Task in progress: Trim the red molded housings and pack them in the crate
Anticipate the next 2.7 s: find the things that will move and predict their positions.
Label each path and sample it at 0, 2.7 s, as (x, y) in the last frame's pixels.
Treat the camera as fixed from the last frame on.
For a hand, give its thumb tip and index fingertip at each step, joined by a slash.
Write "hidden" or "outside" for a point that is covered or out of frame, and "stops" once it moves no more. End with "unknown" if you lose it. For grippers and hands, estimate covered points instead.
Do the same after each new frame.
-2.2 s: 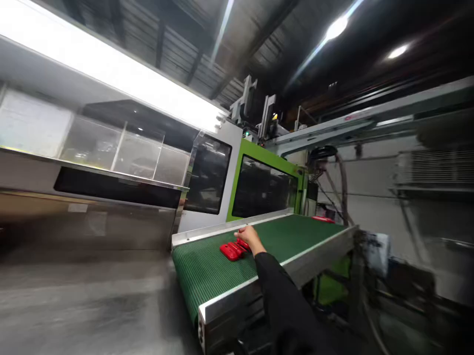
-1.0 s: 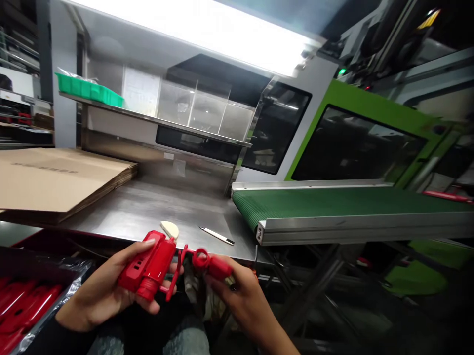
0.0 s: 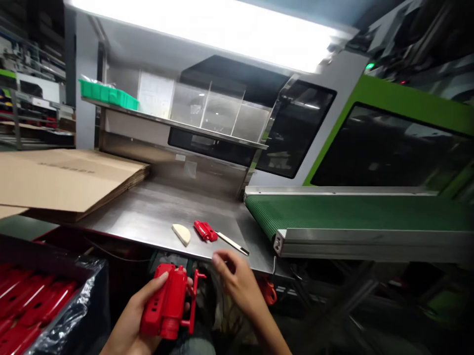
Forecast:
red molded housing: (165, 301) (162, 318)
left hand: (177, 276)/(184, 272) (167, 290)/(177, 283)
right hand: (212, 254)/(211, 255) (227, 276)/(220, 266)

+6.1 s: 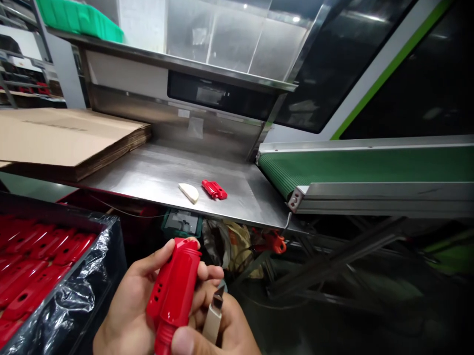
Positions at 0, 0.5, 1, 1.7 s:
red molded housing: (175, 291) (170, 271) (155, 282) (154, 262)
left hand: (180, 246)/(198, 243) (143, 238)/(176, 226) (124, 252)/(162, 227) (141, 236)/(175, 235)

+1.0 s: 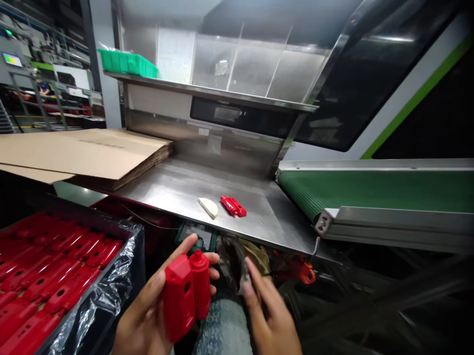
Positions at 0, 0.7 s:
red molded housing: (187, 293) (180, 274)
left hand: (161, 260)/(191, 241) (168, 248)/(200, 250)
right hand: (247, 281)/(247, 258) (208, 194)/(214, 192)

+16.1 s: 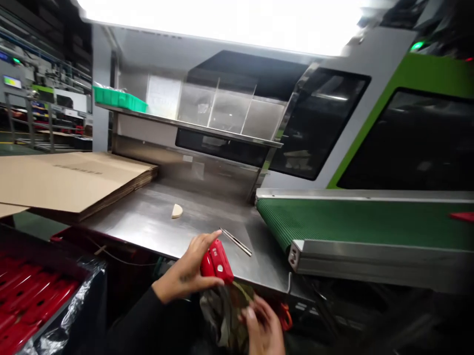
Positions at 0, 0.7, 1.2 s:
red molded housing: (217, 263) (172, 294) (136, 309)
slim utility knife: (237, 241) (227, 232) (199, 257)
left hand: (222, 280)/(220, 231) (160, 270)/(179, 261) (127, 273)/(150, 259)

